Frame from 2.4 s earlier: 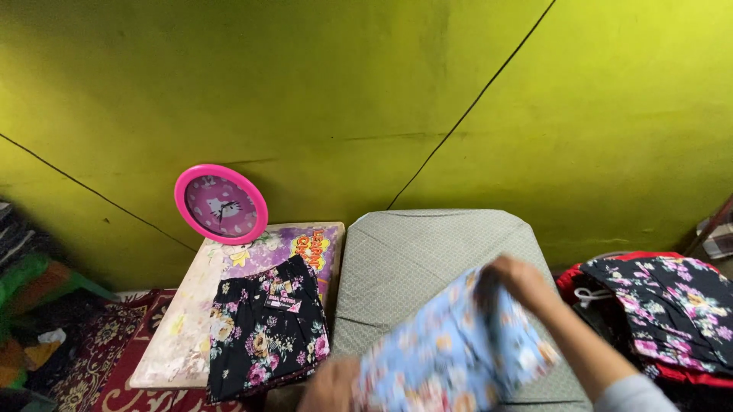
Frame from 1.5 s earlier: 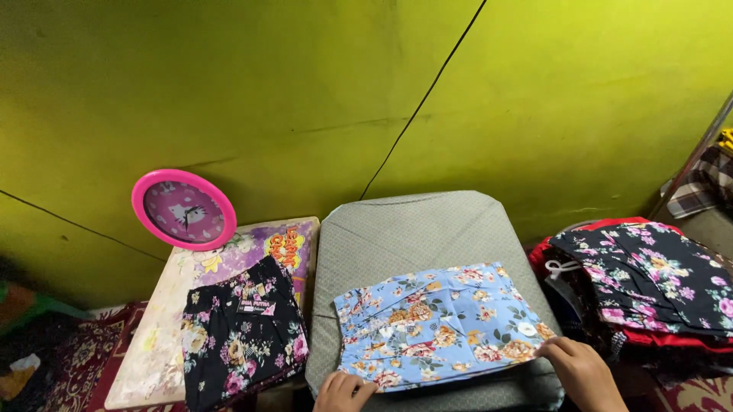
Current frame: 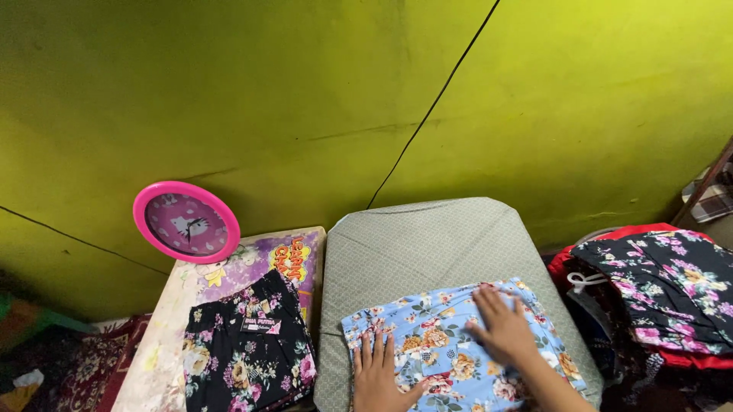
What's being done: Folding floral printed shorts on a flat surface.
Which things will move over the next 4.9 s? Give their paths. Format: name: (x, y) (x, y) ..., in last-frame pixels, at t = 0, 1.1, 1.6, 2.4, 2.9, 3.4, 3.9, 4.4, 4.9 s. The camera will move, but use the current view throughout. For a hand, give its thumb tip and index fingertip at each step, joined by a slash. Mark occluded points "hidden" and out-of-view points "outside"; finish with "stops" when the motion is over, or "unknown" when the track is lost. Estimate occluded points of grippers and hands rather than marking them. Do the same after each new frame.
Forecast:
left hand: (430, 379)/(388, 331) outside/(414, 373) (394, 367)/(359, 335) (399, 382)/(374, 343) (398, 380)/(377, 339) (375, 364)/(358, 337) (390, 370)/(366, 340) (406, 382)/(371, 348) (410, 380)/(374, 345)
right hand: (461, 324)/(474, 291) (546, 377)/(544, 372) (443, 387)/(439, 351) (440, 361)/(450, 320) outside/(405, 356) (417, 401)/(405, 375) (569, 353)/(576, 320) (480, 360)/(501, 322) (450, 338)/(463, 302)

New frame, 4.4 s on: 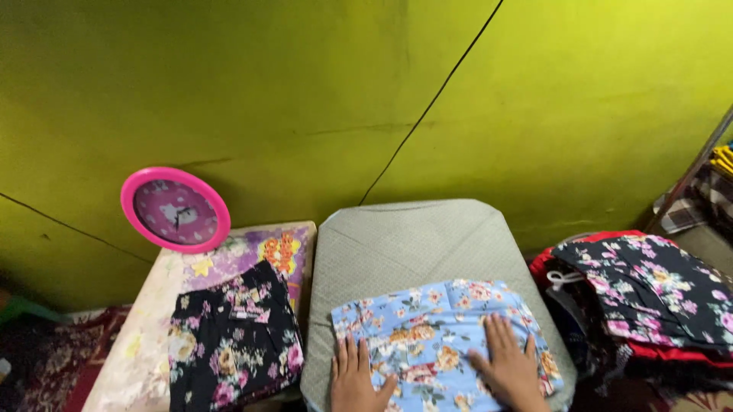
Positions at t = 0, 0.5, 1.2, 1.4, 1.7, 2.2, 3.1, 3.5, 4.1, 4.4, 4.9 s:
light blue floral shorts: (441, 349) (447, 343) (438, 324) (433, 255) (442, 319) (447, 346) (450, 344) (449, 344) stops
left hand: (397, 371)/(363, 338) (400, 369)/(365, 336) (345, 297)/(354, 281) (325, 278)/(331, 259) (368, 369)/(363, 364) (408, 365)/(373, 330) (415, 374)/(378, 332) (416, 375)/(380, 333) (414, 374)/(373, 334) (415, 373)/(368, 334) (366, 347)/(353, 328)
right hand: (468, 351)/(488, 316) (440, 329)/(453, 296) (518, 270)/(513, 266) (541, 240)/(542, 232) (541, 347)/(539, 343) (440, 367)/(449, 327) (417, 365)/(414, 313) (453, 342)/(465, 299) (537, 391)/(523, 377) (536, 382)/(527, 383) (509, 355)/(500, 350)

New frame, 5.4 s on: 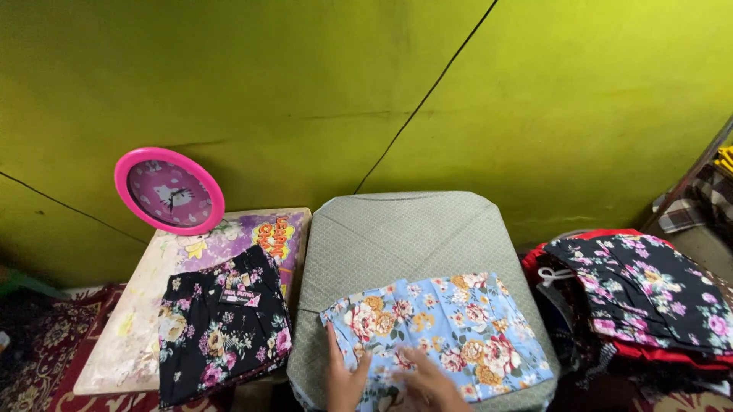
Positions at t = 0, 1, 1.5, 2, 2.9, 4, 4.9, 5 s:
left hand: (369, 348)/(326, 321) (373, 359)/(361, 325) (375, 362)/(364, 331) (379, 360)/(367, 328) (482, 348)/(453, 283) (410, 374)/(376, 326) (349, 318)/(362, 289) (343, 297)/(356, 283)
right hand: (397, 382)/(390, 359) (411, 350)/(419, 309) (416, 342)/(420, 299) (413, 341)/(421, 303) (575, 344)/(531, 320) (391, 360)/(405, 315) (495, 285)/(495, 286) (504, 273)/(498, 269)

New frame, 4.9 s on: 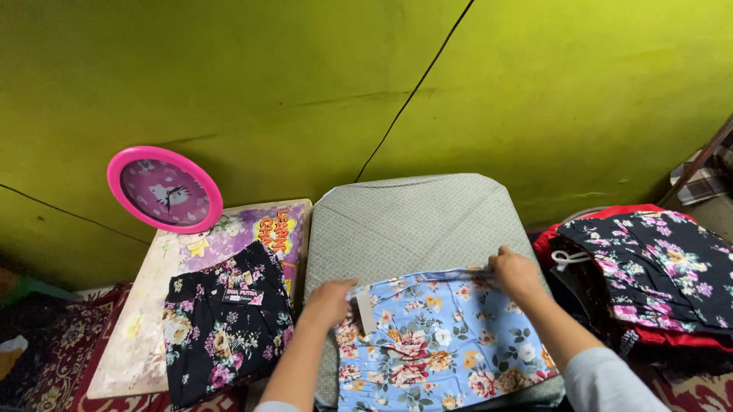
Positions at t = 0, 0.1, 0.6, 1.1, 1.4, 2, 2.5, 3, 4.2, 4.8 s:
light blue floral shorts: (440, 339) (435, 329) (429, 304) (431, 325) stops
left hand: (346, 310)/(358, 281) (338, 290)/(351, 275) (334, 359)/(352, 349) (389, 335)/(367, 303) (384, 336)/(355, 308) (390, 338)/(356, 310) (389, 335)/(356, 307) (388, 335)/(352, 306) (387, 335)/(360, 311) (387, 338)/(361, 311)
right hand: (496, 269)/(496, 270) (504, 257)/(497, 253) (533, 343)/(523, 336) (414, 353)/(425, 319) (466, 338)/(478, 304) (418, 316)/(427, 275) (501, 377)/(496, 332) (519, 361)/(507, 360) (444, 296)/(468, 270) (438, 287)/(456, 257)

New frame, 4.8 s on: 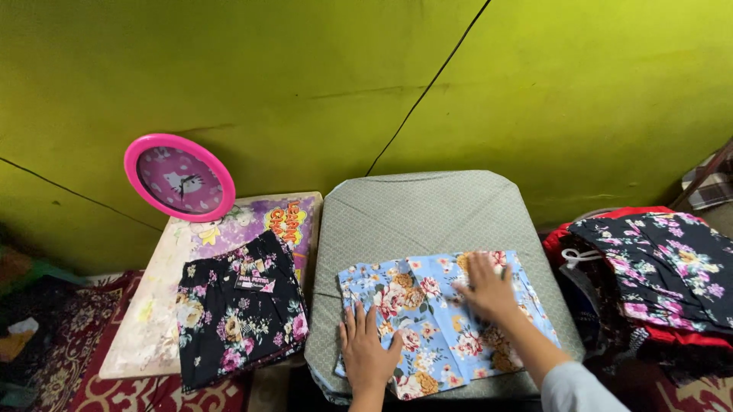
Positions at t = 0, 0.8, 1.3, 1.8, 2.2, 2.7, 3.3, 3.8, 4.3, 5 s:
left hand: (398, 331)/(373, 304) (374, 324)/(356, 306) (382, 325)/(363, 303) (408, 330)/(368, 297) (412, 330)/(369, 298) (412, 329)/(369, 298) (412, 351)/(381, 310) (423, 392)/(418, 359) (397, 351)/(381, 325) (420, 362)/(403, 325)
right hand: (451, 283)/(469, 253) (398, 389)/(385, 346) (582, 323)/(554, 299) (416, 351)/(427, 307) (492, 314)/(516, 289) (458, 282)/(473, 252) (535, 382)/(531, 354) (542, 372)/(541, 368) (442, 339)/(444, 329) (419, 333)/(435, 296)

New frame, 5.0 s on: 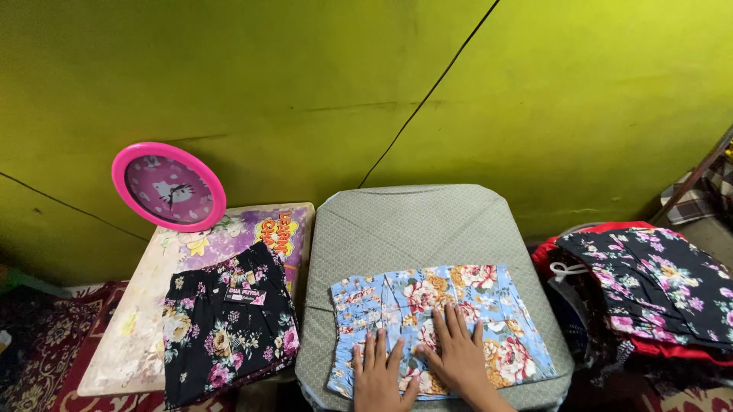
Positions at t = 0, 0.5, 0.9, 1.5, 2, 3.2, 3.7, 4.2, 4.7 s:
light blue floral shorts: (438, 332) (438, 333) (439, 330) (412, 331) (399, 331) (436, 259) (426, 333) (429, 335) (427, 339)
left hand: (419, 374)/(402, 337) (419, 373)/(403, 337) (419, 372)/(404, 335) (418, 369)/(402, 335) (425, 376)/(409, 340) (359, 250)/(372, 230) (392, 382)/(392, 372) (429, 351)/(401, 316) (432, 350)/(402, 317)
right hand: (418, 345)/(434, 307) (415, 306)/(431, 275) (483, 337)/(509, 312) (479, 321)/(490, 291) (415, 349)/(429, 311) (512, 272)/(490, 265) (486, 376)/(471, 357) (428, 349)/(438, 311) (452, 291)/(457, 273)

